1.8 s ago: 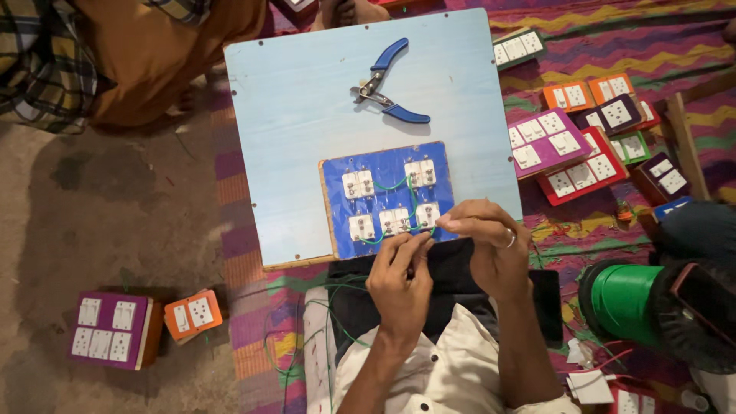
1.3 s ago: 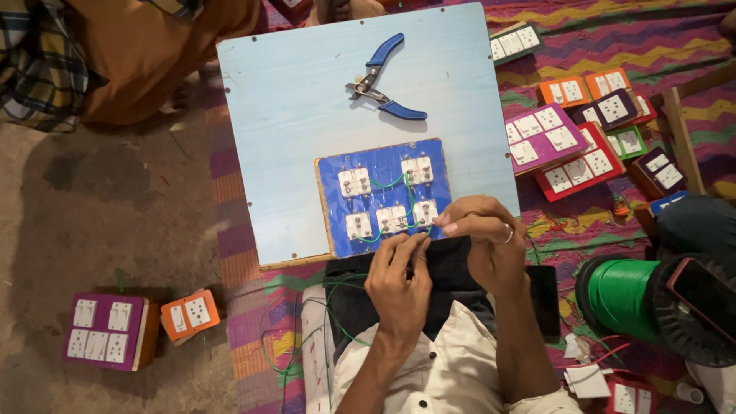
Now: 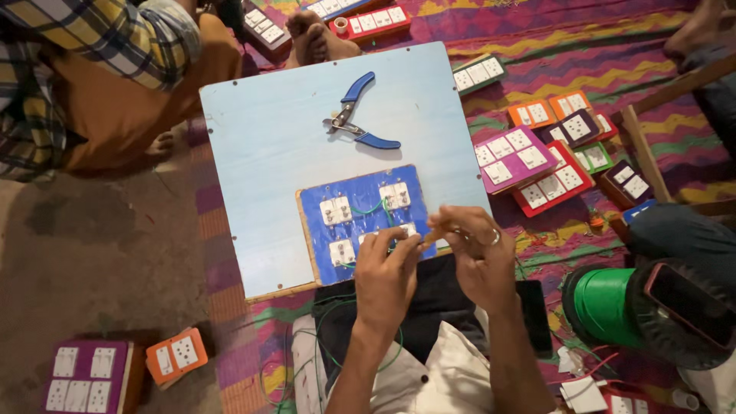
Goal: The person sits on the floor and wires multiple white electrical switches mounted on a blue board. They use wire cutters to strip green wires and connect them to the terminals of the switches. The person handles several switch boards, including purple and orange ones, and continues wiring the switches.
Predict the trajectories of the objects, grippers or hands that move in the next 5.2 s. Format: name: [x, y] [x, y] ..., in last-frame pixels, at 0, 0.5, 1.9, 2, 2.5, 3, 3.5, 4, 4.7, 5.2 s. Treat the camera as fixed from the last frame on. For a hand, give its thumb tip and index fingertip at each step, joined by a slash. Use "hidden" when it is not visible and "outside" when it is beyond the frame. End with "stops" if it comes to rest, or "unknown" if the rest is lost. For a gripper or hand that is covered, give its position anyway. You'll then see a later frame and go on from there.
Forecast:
blue-handled wire cutters: [347, 117] [347, 117] [347, 117] [347, 117] [347, 117] [369, 112] [423, 280] [357, 301] [377, 307] [393, 306]
orange-handled screwdriver: [432, 238] [444, 239] [435, 238] [433, 241] [425, 137] [342, 176] stops
blue board with white switches: [366, 223] [370, 228] [366, 228] [364, 227] [366, 225] [356, 224] [343, 228] stops
long green wire: [319, 328] [320, 334] [317, 333] [317, 335] [320, 330] [391, 335] [389, 325] [367, 372] [375, 369] [381, 370]
left hand: [418, 249]/[417, 237] [422, 250]/[419, 238] [419, 254]/[419, 233] [419, 251]/[417, 231] [421, 252]/[415, 240] [409, 253]/[407, 235] [327, 289]/[317, 280] [333, 279]/[321, 277] [347, 304]/[340, 296] [361, 299]/[342, 307]
right hand: [447, 232]/[444, 215] [456, 232]/[458, 221] [448, 239]/[440, 216] [445, 245]/[439, 228] [428, 142]/[456, 125] [363, 144]/[368, 77] [437, 285]/[420, 295] [355, 312]/[345, 302] [374, 314]/[379, 292] [387, 334]/[384, 309]

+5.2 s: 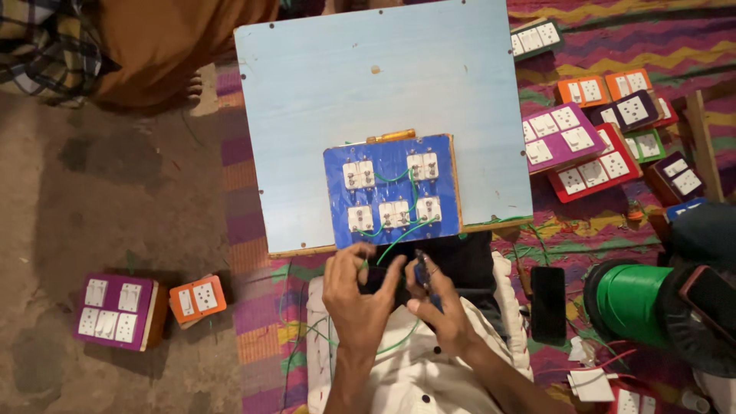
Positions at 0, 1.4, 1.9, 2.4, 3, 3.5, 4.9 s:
blue-handled wire cutters: [423, 277] [473, 200] [392, 99] [406, 122] stops
orange-handled screwdriver: [391, 137] [391, 137] [363, 143] [425, 135] [434, 255] [413, 255] [405, 246]
long green wire: [405, 338] [412, 314] [414, 315] [419, 320] [419, 315] [417, 308] [415, 306]
left hand: [391, 266]/[371, 272] [443, 272]/[395, 238] [374, 227]/[355, 236] [382, 228]/[361, 229] [343, 232]/[354, 228] [357, 239]/[352, 231] [357, 248]/[361, 227]
right hand: [413, 304]/[411, 279] [451, 214]/[472, 181] [369, 148]/[370, 134] [422, 139]/[425, 112] [400, 243]/[409, 234] [389, 240]/[391, 230] [385, 228]/[387, 218]

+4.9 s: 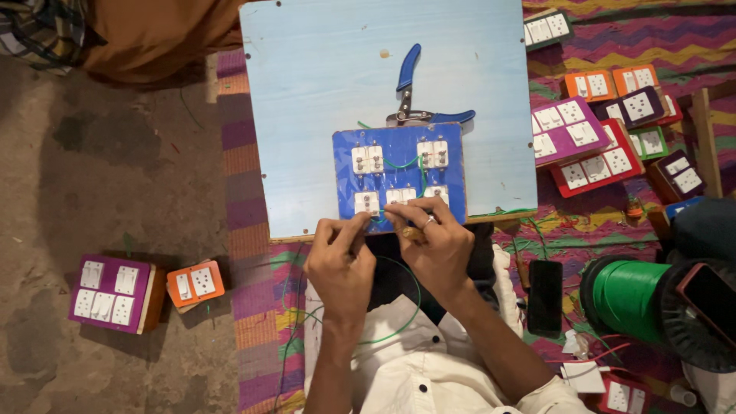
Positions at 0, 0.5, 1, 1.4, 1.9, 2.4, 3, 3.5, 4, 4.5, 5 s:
orange-handled screwdriver: [412, 233] [414, 231] [397, 215] [394, 220] hidden hidden [405, 139] [388, 151] [413, 182] [406, 196] [398, 210]
long green wire: [419, 294] [428, 310] [429, 310] [432, 315] [429, 317] [428, 310] [425, 297] [417, 296] [419, 296] [417, 297] [410, 295]
left hand: [360, 235]/[364, 213] [367, 233]/[376, 208] [378, 229]/[369, 212] [378, 235]/[370, 212] [374, 230]/[364, 214] [373, 232]/[366, 214] [377, 231]/[371, 206] [385, 220]/[375, 201] [384, 217]/[364, 200] [382, 220]/[361, 206] [402, 224]/[373, 212]
right hand: [389, 215]/[392, 204] [395, 211]/[392, 197] [394, 207]/[401, 188] [387, 217]/[403, 205] [389, 237]/[373, 224] [389, 236]/[385, 218] [388, 206]/[373, 185] [385, 159]/[390, 123] [409, 201]/[413, 186] [410, 207]/[393, 200] [393, 232]/[377, 214]

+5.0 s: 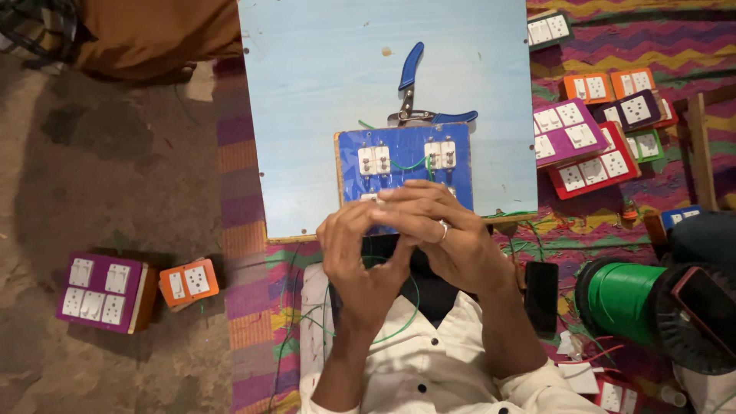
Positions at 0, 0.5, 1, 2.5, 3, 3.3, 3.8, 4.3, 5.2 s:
blue-handled wire cutters: [415, 105] [415, 105] [415, 105] [415, 105] [487, 100] [527, 176] [457, 251] [457, 230] [455, 243]
orange-handled screwdriver: [406, 211] [398, 226] [397, 229] hidden [362, 113] stops
long green wire: [417, 299] [415, 289] [422, 300] [399, 85] [402, 80] [433, 89] [465, 115] [345, 140] [354, 173]
left hand: [408, 225]/[379, 212] [388, 226]/[383, 207] [382, 229]/[414, 215] [361, 188]/[352, 186] [366, 192]/[361, 185] [393, 199]/[390, 186] [416, 217]/[423, 200] [405, 206]/[410, 191] [417, 224]/[373, 263]
right hand: [400, 234]/[384, 215] [389, 236]/[393, 214] [384, 234]/[408, 217] [405, 30]/[390, 39] [472, 119]/[488, 71] [529, 184]/[513, 170] [440, 261]/[439, 250] [430, 239]/[441, 197] [430, 264]/[436, 235]

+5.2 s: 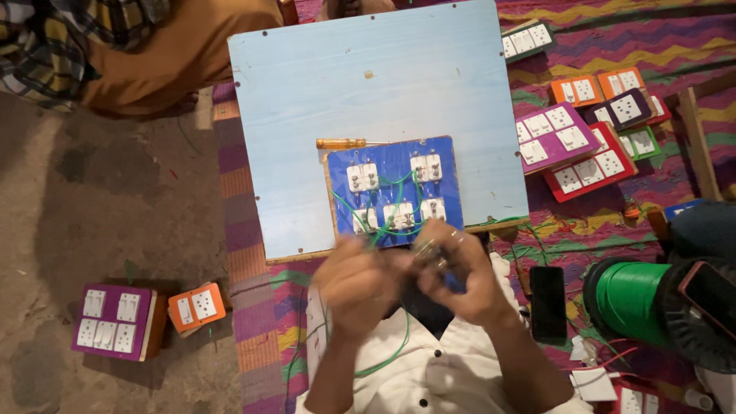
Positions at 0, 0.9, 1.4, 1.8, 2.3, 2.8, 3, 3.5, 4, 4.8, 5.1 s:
blue-handled wire cutters: [437, 260] [369, 82] stops
orange-handled screwdriver: [343, 143] [374, 114] [393, 190] [395, 191] [430, 160] [393, 177] [391, 176] [385, 173] [378, 176] [386, 166] [388, 163]
long green wire: [340, 200] [293, 199] [293, 199] [293, 199] [301, 198] stops
left hand: [403, 244]/[365, 284] [355, 209]/[363, 178] [359, 204]/[362, 183] [359, 195]/[363, 179] [387, 185]/[372, 160] [377, 182]/[361, 163] stops
right hand: [421, 282]/[425, 253] [375, 128]/[378, 122] [387, 197]/[384, 181] [391, 198]/[390, 184] [414, 166]/[437, 143] [369, 175]/[376, 155] [376, 178]/[369, 156] [391, 160]/[376, 145] [383, 168]/[361, 152] [379, 171]/[377, 146] [376, 170]/[369, 136]

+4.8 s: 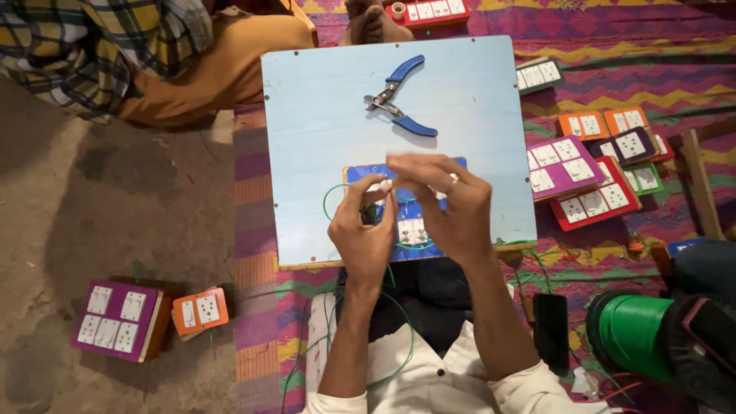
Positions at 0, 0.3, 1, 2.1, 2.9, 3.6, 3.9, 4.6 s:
orange-handled screwdriver: [405, 177] [407, 174] [401, 168] [423, 163] [418, 158] [414, 154] stops
blue board with white switches: [408, 210] [408, 209] [410, 212] [410, 213] [390, 210] [440, 344] [464, 353] [428, 350]
long green wire: [324, 201] [325, 200] [323, 195] [377, 239] [382, 248] [408, 350] [412, 361] [380, 361]
left hand: [392, 192]/[377, 173] [392, 192]/[376, 173] [403, 194]/[383, 176] [391, 180]/[406, 161] [378, 251]/[348, 228] [367, 302]/[386, 291] [386, 301]/[404, 296] [343, 312]/[352, 294]
right hand: [398, 181]/[399, 157] [394, 180]/[391, 148] [392, 177]/[394, 146] [406, 181]/[426, 166] [395, 278]/[393, 264] outside outside [489, 373]/[513, 270]

